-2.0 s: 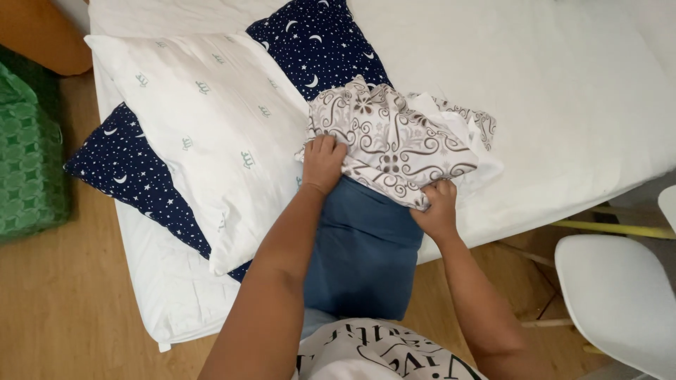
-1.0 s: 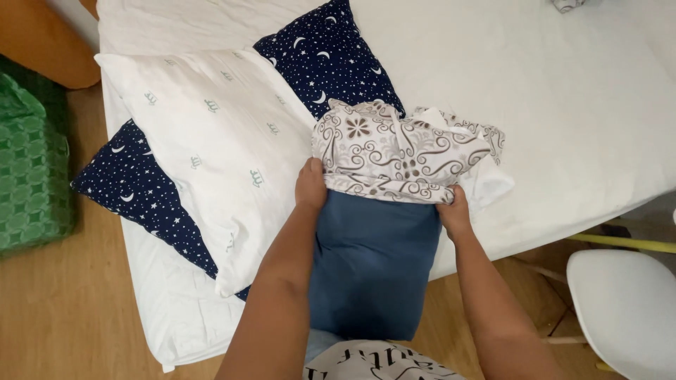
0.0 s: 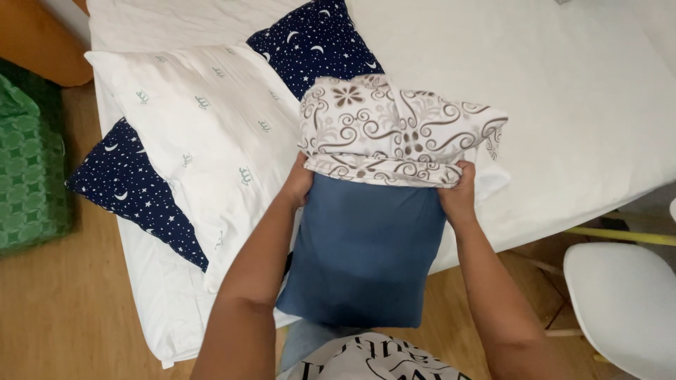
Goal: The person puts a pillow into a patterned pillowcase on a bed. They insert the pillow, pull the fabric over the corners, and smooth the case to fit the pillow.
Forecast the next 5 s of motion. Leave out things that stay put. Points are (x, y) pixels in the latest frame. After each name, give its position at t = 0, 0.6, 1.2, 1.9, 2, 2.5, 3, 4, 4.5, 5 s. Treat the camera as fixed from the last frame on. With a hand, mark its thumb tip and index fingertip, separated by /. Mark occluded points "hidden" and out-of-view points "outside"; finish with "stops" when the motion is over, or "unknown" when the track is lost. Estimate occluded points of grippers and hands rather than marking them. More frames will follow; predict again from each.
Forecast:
blue pillow: (368, 237) (375, 219) (372, 246) (359, 267) (358, 267) (364, 239) (375, 227) (376, 232) (366, 244) (366, 231)
white pillowcase with brown swirls: (391, 133) (403, 104) (413, 130) (395, 159) (410, 163) (416, 110) (411, 97) (414, 100) (399, 101) (416, 118)
left hand: (317, 153)/(313, 143) (328, 181)/(311, 129) (316, 148)/(331, 156) (298, 159)/(322, 164) (319, 169)/(335, 170) (353, 123)/(371, 119) (365, 138)/(340, 101) (393, 177)/(393, 168) (414, 167)/(419, 158) (359, 137)/(341, 114)
right hand: (433, 176)/(450, 162) (478, 126)/(486, 110) (525, 152)/(507, 133) (476, 139)/(463, 132) (484, 141)/(470, 135) (377, 207)/(416, 176) (414, 172)/(423, 159) (412, 165)/(417, 154) (387, 183)/(394, 170) (396, 187)/(400, 175)

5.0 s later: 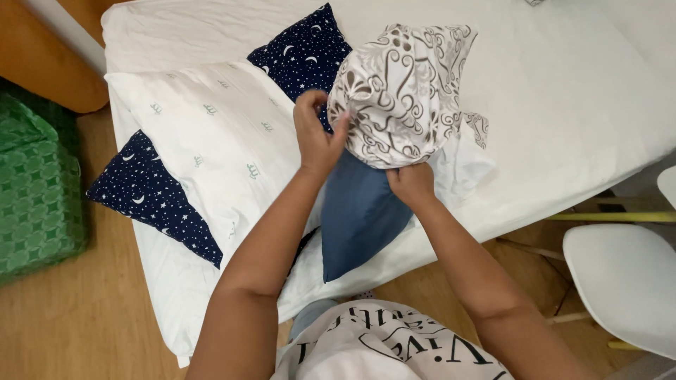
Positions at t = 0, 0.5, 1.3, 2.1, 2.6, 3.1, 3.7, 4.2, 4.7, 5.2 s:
blue pillow: (362, 209) (362, 219) (358, 231) (351, 234) (362, 233) (358, 222) (357, 225) (353, 223) (360, 232) (371, 242)
white pillowcase with brown swirls: (399, 97) (398, 110) (391, 115) (368, 121) (345, 144) (312, 143) (273, 157) (269, 155) (300, 172) (298, 174)
left hand: (346, 113)/(328, 92) (338, 149)/(338, 142) (339, 151)/(330, 134) (328, 146)/(318, 128) (274, 181)/(269, 156) (305, 153)/(293, 102) (367, 144)/(347, 106) (333, 112)/(308, 111) (318, 123)/(293, 128) (372, 164)/(340, 160)
right hand: (387, 165)/(390, 153) (392, 178)/(394, 171) (385, 189)/(387, 184) (362, 211)/(360, 195) (421, 103)/(412, 98) (374, 113)/(361, 112) (366, 138)/(356, 132) (350, 152)/(347, 137) (397, 157)/(376, 149) (376, 128)/(368, 133)

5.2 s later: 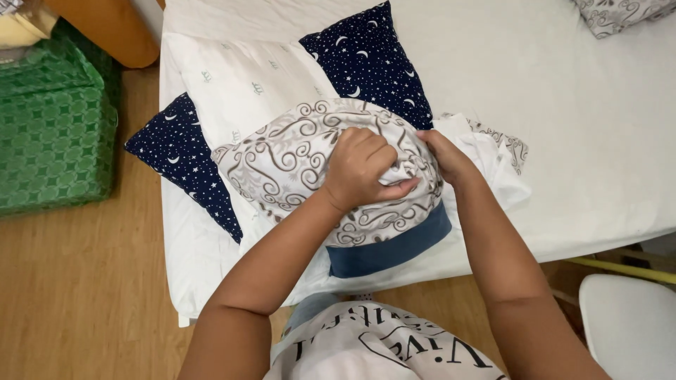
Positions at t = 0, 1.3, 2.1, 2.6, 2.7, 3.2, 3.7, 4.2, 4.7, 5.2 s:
blue pillow: (391, 251) (380, 240) (377, 233) (377, 231) (378, 232) (393, 229) (397, 239) (389, 246) (385, 248) (268, 97)
white pillowcase with brown swirls: (333, 169) (367, 154) (368, 139) (384, 132) (391, 133) (435, 127) (440, 160) (457, 178) (478, 174) (531, 75)
left hand: (414, 176)/(383, 166) (354, 172)/(333, 99) (322, 150)/(269, 126) (303, 174)/(299, 160) (305, 164)/(315, 159) (379, 158)/(387, 148) (390, 183)/(411, 168) (371, 189)/(373, 186) (383, 164)/(402, 174) outside
right hand: (418, 137)/(408, 140) (420, 143)/(420, 141) (427, 136)/(436, 130) (431, 161)/(449, 139) (443, 161)/(458, 140) (496, 173)/(520, 164) (422, 123)/(442, 112) (543, 140)/(553, 159) (575, 110)/(593, 142) outside

